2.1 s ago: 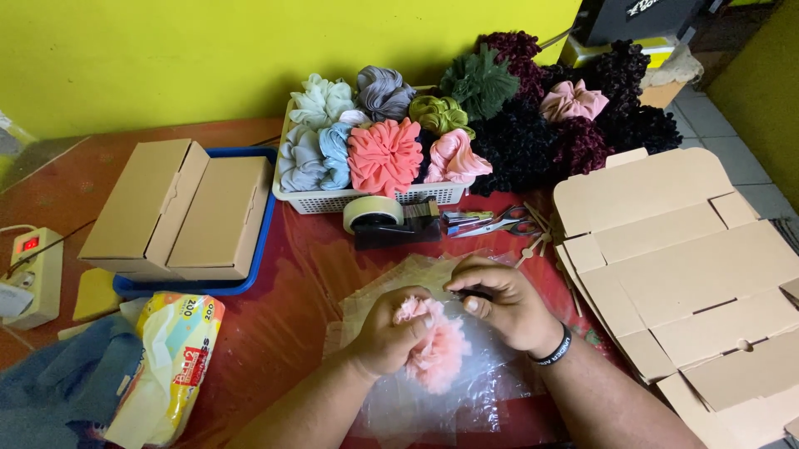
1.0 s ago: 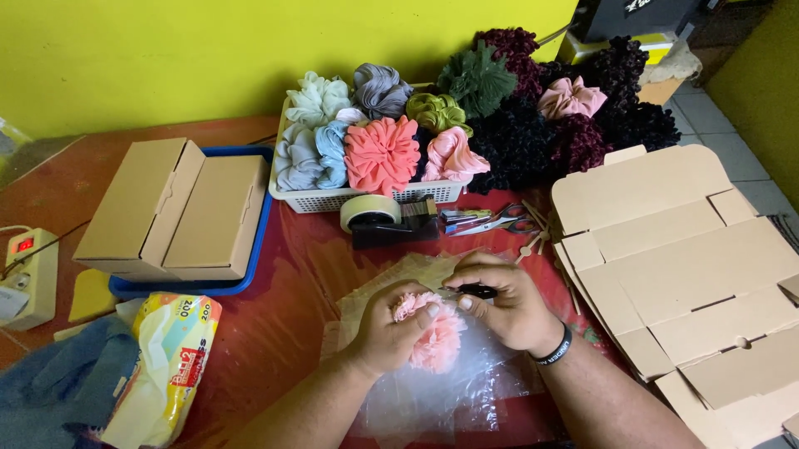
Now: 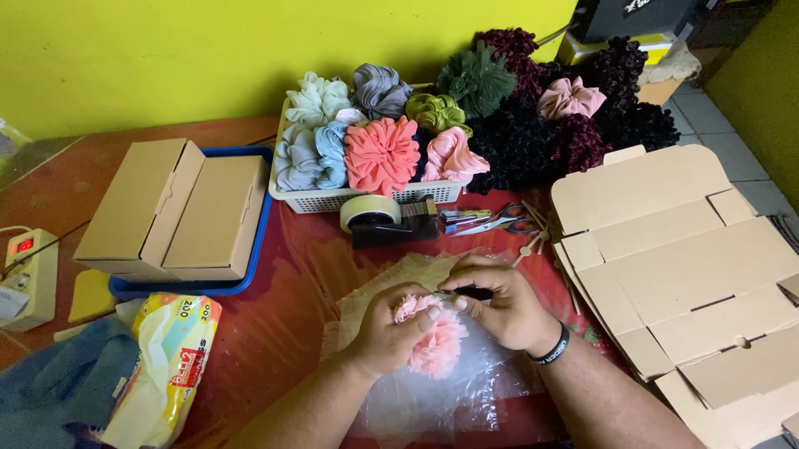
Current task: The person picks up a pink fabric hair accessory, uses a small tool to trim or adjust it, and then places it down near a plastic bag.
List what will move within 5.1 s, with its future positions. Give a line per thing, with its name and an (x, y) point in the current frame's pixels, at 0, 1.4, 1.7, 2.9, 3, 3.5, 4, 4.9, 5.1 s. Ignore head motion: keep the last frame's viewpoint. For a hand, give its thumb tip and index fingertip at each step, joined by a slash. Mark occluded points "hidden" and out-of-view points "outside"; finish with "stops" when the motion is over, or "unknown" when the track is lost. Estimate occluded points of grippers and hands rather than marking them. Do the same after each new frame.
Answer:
light pink frilly scrunchie: (433, 334) (434, 334) (434, 332) (434, 332) (433, 332) (425, 303) (437, 303) (434, 289) (433, 291)
small black thread snips: (466, 292) (466, 294) (466, 292) (473, 289) (475, 287) (476, 277) (478, 275) stops
left hand: (436, 306)/(436, 307) (436, 307)/(438, 308) (436, 307)/(438, 307) (435, 307)/(436, 304) (434, 306)/(435, 303) (413, 283)/(424, 284) (437, 302)/(430, 272) (433, 300)/(426, 266) (428, 292)/(423, 271)
right hand: (453, 301)/(440, 289) (449, 304)/(438, 291) (448, 303)/(438, 291) (455, 297)/(445, 283) (457, 295)/(447, 281) (459, 296)/(448, 256) (447, 277)/(448, 279) (446, 278)/(444, 265) (450, 272)/(443, 266)

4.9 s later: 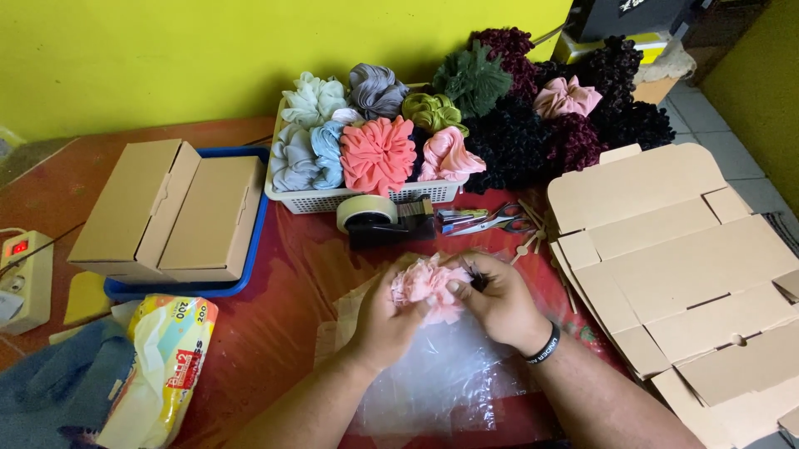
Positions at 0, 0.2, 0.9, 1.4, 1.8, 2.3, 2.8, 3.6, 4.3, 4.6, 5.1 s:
light pink frilly scrunchie: (431, 289) (429, 292) (425, 285) (429, 295) (431, 293) (423, 297) (428, 297) (429, 316) (428, 313) (425, 310) (424, 309)
small black thread snips: (477, 278) (479, 274) (477, 279) (475, 275) (474, 273) (463, 287) (469, 267) (465, 284) (470, 282) (477, 274) (468, 285)
left hand: (430, 300)/(422, 267) (424, 293)/(419, 272) (424, 289)/(413, 276) (432, 296)/(424, 273) (424, 303)/(419, 283) (422, 292)/(420, 280) (411, 309)/(421, 257) (428, 295)/(431, 285) (427, 293)/(429, 288) (420, 287)/(423, 290) (422, 293)/(429, 274)
right hand: (442, 279)/(440, 265) (446, 272)/(439, 266) (445, 288)/(450, 265) (450, 275)/(453, 282) (454, 270)/(451, 278) (433, 302)/(436, 273) (442, 279)/(441, 274) (436, 289)/(439, 287) (441, 285)/(441, 289) (453, 277)/(451, 276) (434, 304)/(435, 269)

